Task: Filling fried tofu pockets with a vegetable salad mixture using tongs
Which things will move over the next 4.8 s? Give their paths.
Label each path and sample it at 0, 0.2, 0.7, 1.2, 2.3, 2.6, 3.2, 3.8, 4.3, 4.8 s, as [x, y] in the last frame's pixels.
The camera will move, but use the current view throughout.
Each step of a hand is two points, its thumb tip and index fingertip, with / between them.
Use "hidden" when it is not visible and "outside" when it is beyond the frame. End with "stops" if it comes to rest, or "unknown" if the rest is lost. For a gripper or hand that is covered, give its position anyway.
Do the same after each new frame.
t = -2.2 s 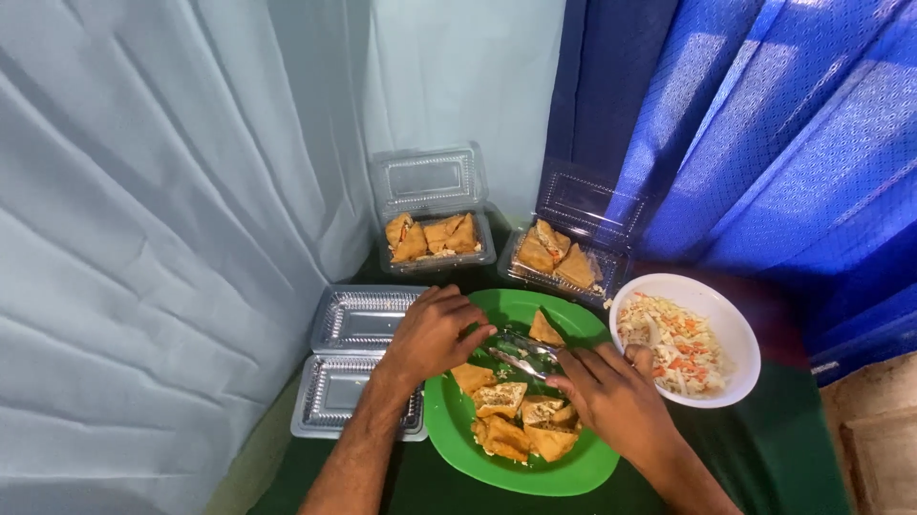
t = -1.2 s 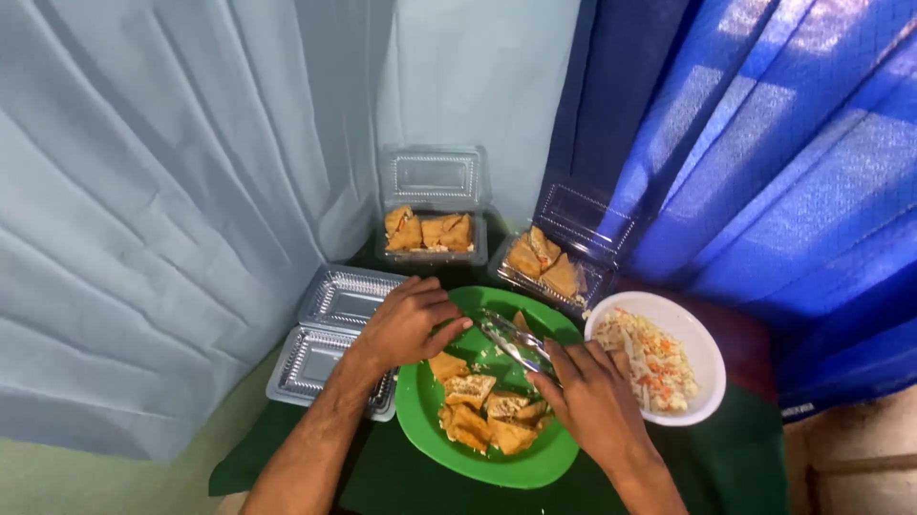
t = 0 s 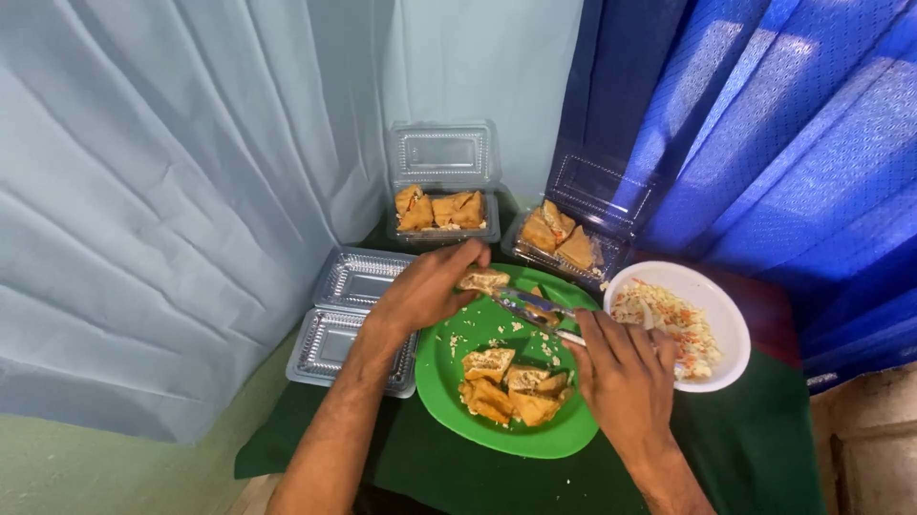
fried tofu pocket: [484, 280] [489, 280] [503, 294] [499, 291] [496, 285] [499, 287] [492, 279] [499, 287] [499, 279] [499, 280]
left hand: [475, 299]/[481, 271] [480, 297]/[504, 261] [495, 301]/[501, 279] [499, 299]/[506, 277] [488, 304]/[494, 268] [494, 325]/[508, 266] [488, 311]/[499, 262] [495, 318]/[510, 268] [492, 306]/[507, 267] [492, 307]/[506, 269]

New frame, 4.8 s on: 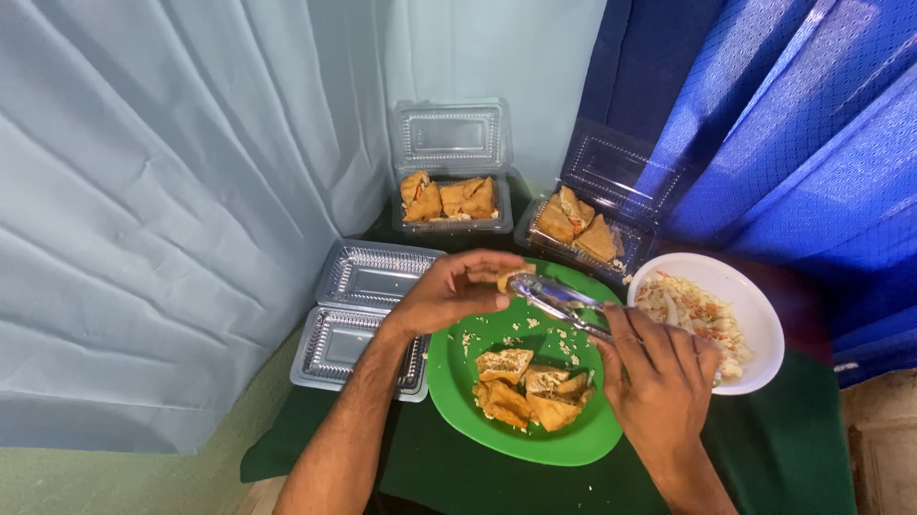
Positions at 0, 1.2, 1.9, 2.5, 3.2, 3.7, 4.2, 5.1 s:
left hand: [508, 306]/[523, 265] [510, 308]/[520, 266] [506, 298]/[518, 254] [504, 305]/[519, 259] [509, 308]/[526, 249] [508, 303]/[516, 240] [505, 305]/[522, 248] [505, 300]/[522, 248]
right hand: [605, 334]/[610, 307] [612, 338]/[606, 309] [601, 337]/[608, 303] [598, 336]/[606, 307] [593, 339]/[605, 305] [602, 309]/[602, 276] [609, 316]/[603, 286] [616, 323]/[609, 290]

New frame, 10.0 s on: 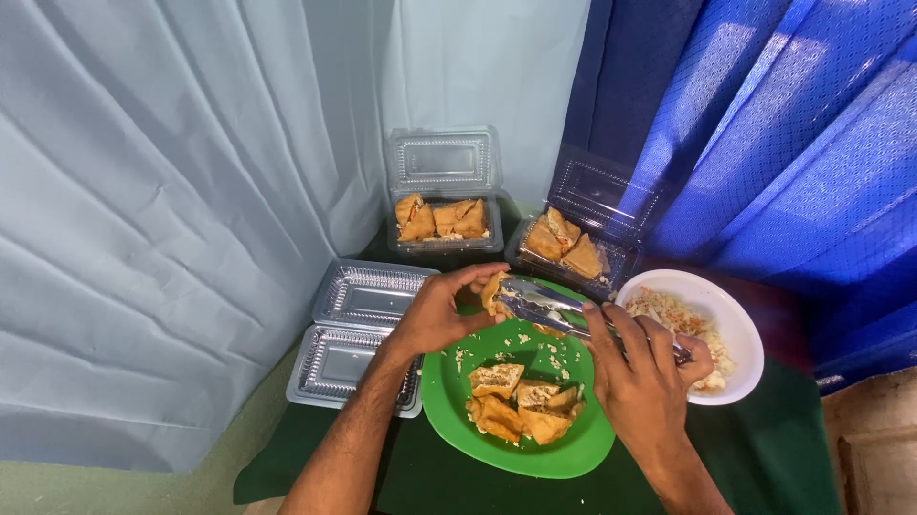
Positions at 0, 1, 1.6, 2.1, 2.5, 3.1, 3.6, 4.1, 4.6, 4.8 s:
left hand: [502, 323]/[506, 265] [503, 328]/[511, 269] [505, 328]/[512, 272] [501, 320]/[504, 266] [502, 327]/[509, 270] [500, 323]/[507, 263] [494, 321]/[494, 281] [494, 319]/[498, 275] [495, 319]/[504, 279] [497, 319]/[504, 281]

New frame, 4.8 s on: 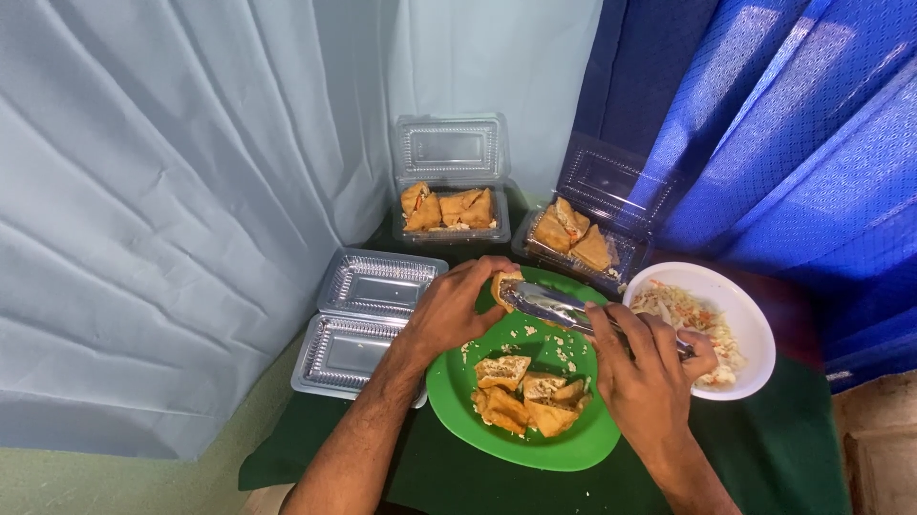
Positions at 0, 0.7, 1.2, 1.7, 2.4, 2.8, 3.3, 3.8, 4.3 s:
fried tofu pocket: [506, 289] [504, 287] [511, 285] [510, 269] [508, 267] [511, 272] stops
left hand: [504, 309]/[512, 271] [502, 308]/[509, 269] [502, 288]/[515, 253] [494, 282]/[502, 255] [495, 278]/[505, 251] [500, 282]/[509, 254] [501, 281]/[511, 255] [497, 275]/[509, 255] [499, 278]/[507, 265]
right hand: [605, 328]/[592, 311] [609, 330]/[596, 306] [615, 327]/[603, 304] stops

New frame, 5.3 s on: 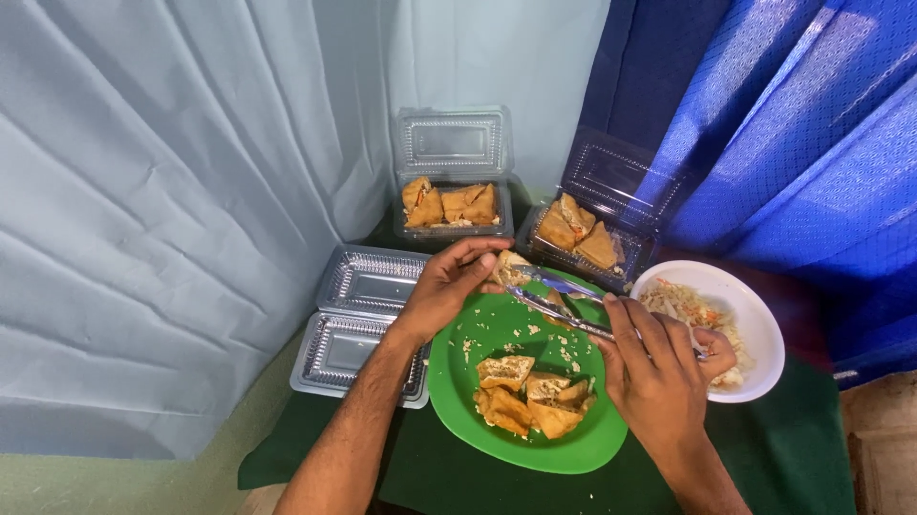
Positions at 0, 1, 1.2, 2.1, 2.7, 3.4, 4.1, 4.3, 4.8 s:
left hand: [494, 261]/[509, 246] [512, 314]/[519, 255] [510, 317]/[517, 241] [500, 296]/[501, 248] stops

